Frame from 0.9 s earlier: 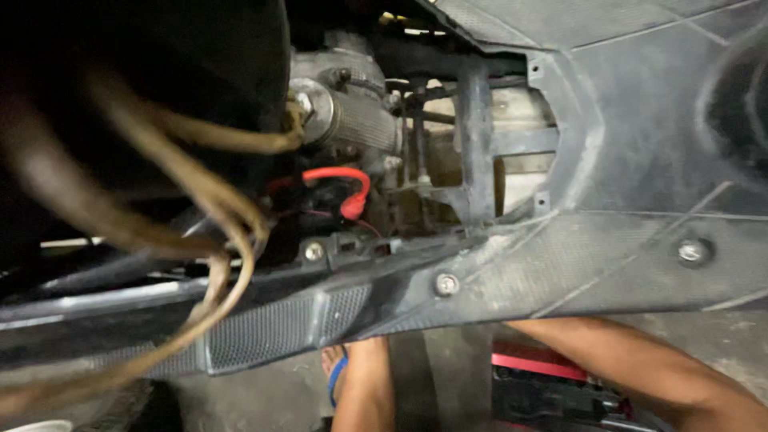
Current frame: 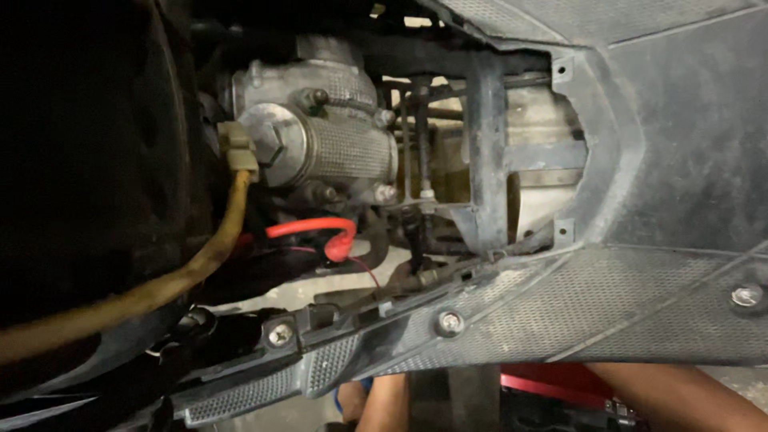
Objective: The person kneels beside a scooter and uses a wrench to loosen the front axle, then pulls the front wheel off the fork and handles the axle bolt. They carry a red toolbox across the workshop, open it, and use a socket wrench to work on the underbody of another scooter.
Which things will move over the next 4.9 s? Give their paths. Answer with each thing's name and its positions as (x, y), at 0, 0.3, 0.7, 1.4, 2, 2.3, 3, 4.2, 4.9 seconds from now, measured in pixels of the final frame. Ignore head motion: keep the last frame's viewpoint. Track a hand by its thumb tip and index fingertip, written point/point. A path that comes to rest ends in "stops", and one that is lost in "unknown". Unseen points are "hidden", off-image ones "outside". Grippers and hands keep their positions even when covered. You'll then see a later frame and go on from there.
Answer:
socket wrench with extension: hidden hidden (398, 240) (541, 380) (483, 387) (482, 384) (473, 350) (456, 400) (456, 400)
left hand: (424, 273)/(430, 267) (411, 275)/(421, 267) (419, 270)/(429, 263) (440, 268)/(449, 263) (442, 265)/(454, 262) (441, 267)/(452, 266) (432, 316)/(441, 319) outside unknown
right hand: (503, 291)/(498, 272) (531, 287)/(529, 269) (605, 283)/(606, 269) (548, 406)/(551, 362) (489, 421)/(491, 391) (493, 417)/(496, 396) (547, 385)/(534, 356) outside unknown

